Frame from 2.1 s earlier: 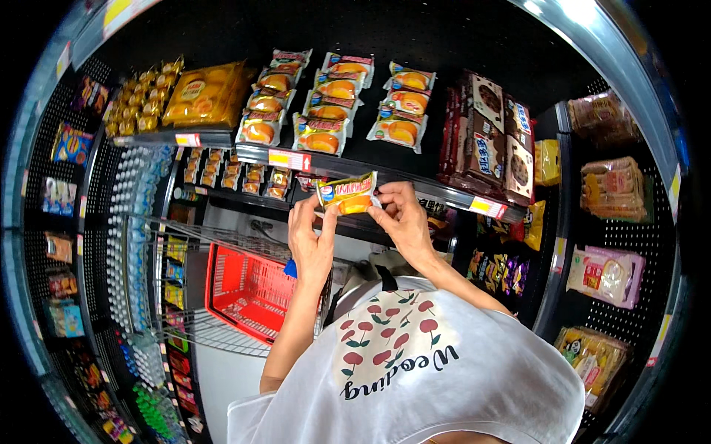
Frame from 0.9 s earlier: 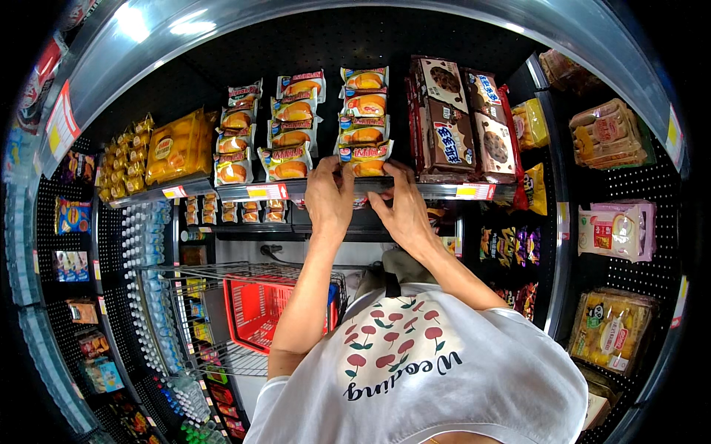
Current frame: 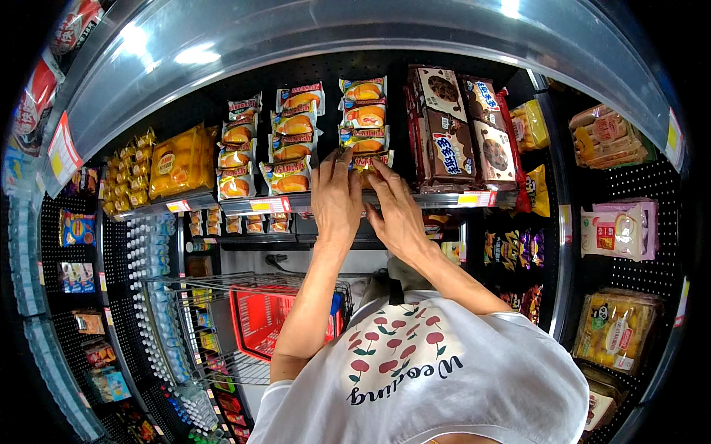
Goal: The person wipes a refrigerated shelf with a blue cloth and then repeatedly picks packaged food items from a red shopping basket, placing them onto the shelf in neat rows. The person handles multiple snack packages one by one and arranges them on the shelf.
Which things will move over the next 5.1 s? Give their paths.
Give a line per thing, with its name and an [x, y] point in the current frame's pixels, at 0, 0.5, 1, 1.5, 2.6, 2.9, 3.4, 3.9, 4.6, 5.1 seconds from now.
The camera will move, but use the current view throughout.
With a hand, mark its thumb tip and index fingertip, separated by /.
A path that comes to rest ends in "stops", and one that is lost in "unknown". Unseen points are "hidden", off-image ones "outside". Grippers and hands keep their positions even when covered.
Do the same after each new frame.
brown and white cookie pack: [448, 125] [448, 125] [448, 125] [448, 125] [448, 125] [448, 125] [448, 125] [449, 132] [387, 180] [288, 320]
left hand: [353, 174]/[348, 152] [342, 135]/[334, 126] [335, 135]/[332, 131] [336, 134]/[332, 131] [330, 254]/[326, 247] [360, 254]/[357, 243] [430, 184]/[416, 152] [434, 173]/[418, 155] [410, 238]/[365, 196] [306, 326]/[286, 311]
right hand: [370, 208]/[373, 174] [369, 207]/[372, 175] [369, 207]/[372, 174] [368, 204]/[373, 172] [380, 242]/[373, 234] [416, 245]/[417, 240] [469, 198]/[481, 168] [462, 200]/[464, 171] [441, 242]/[437, 231] [345, 330]/[327, 323]

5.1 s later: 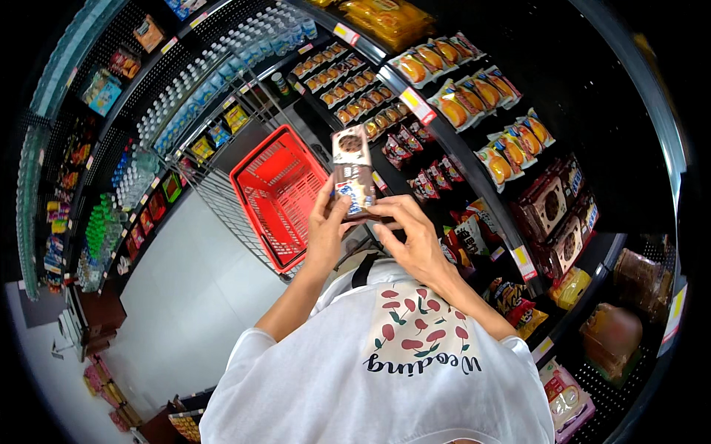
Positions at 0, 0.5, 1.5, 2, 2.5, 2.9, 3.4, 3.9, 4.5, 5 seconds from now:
brown and white cookie pack: [353, 172] [318, 223] [331, 215] [335, 219] [342, 231] [343, 232] [344, 231] [345, 230] hidden hidden
left hand: [346, 197]/[338, 173] [313, 223]/[311, 218] [353, 224]/[346, 220] [354, 239]/[351, 226] [362, 254]/[357, 237] [355, 249]/[356, 237] [358, 255]/[356, 240] [351, 246]/[351, 237] [428, 218]/[431, 207] [532, 210]/[526, 198]
right hand: [378, 229]/[374, 209] [370, 236]/[368, 224] [371, 238]/[374, 228] [371, 249]/[373, 239] [385, 257]/[387, 248] [392, 263]/[396, 255] [392, 260]/[395, 250] [399, 243]/[403, 234] [526, 253]/[550, 240] [520, 242]/[543, 230]

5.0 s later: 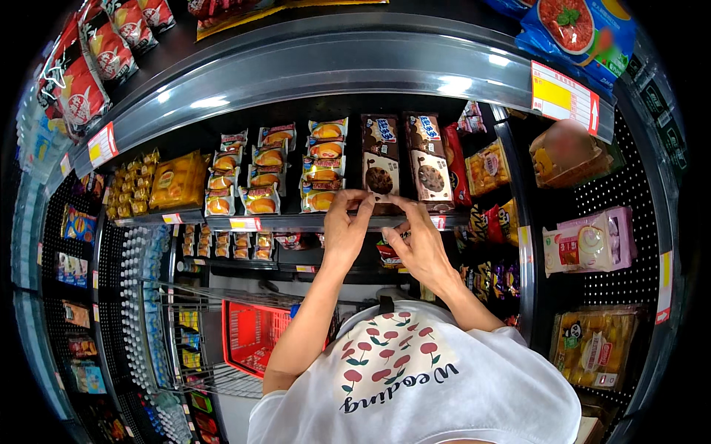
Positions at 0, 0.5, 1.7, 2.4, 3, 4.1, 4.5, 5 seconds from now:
brown and white cookie pack: [381, 161] [381, 177] [317, 345] [323, 345] hidden hidden hidden [323, 345]
brown and white cookie pack: [429, 160] [429, 160] [429, 160] [429, 160] [429, 160] [403, 167] [261, 280] [308, 364]
left hand: [372, 198]/[365, 192] [361, 215]/[364, 204] [314, 351]/[319, 349] [327, 351]/[326, 357] [335, 260]/[339, 249] [404, 219]/[400, 206] [275, 304]/[271, 292] [306, 367]/[310, 362]
right hand: [387, 232]/[394, 200] [389, 237]/[387, 229] [336, 303]/[325, 297] [346, 289]/[338, 284] [462, 186]/[465, 169] [429, 213]/[440, 205] [333, 276]/[324, 259] [323, 306]/[310, 297]

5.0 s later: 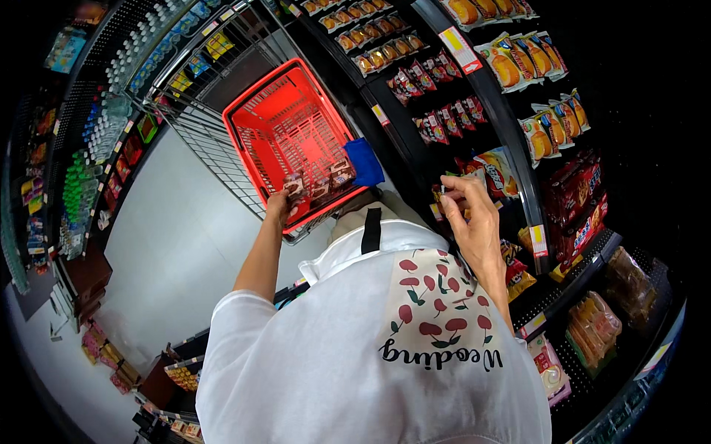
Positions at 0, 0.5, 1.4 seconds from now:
left hand: [287, 189]/[294, 187] [298, 189]/[304, 195] [489, 173]/[492, 163]
right hand: [447, 200]/[448, 179] [442, 208]/[445, 189] [537, 231]/[561, 224]

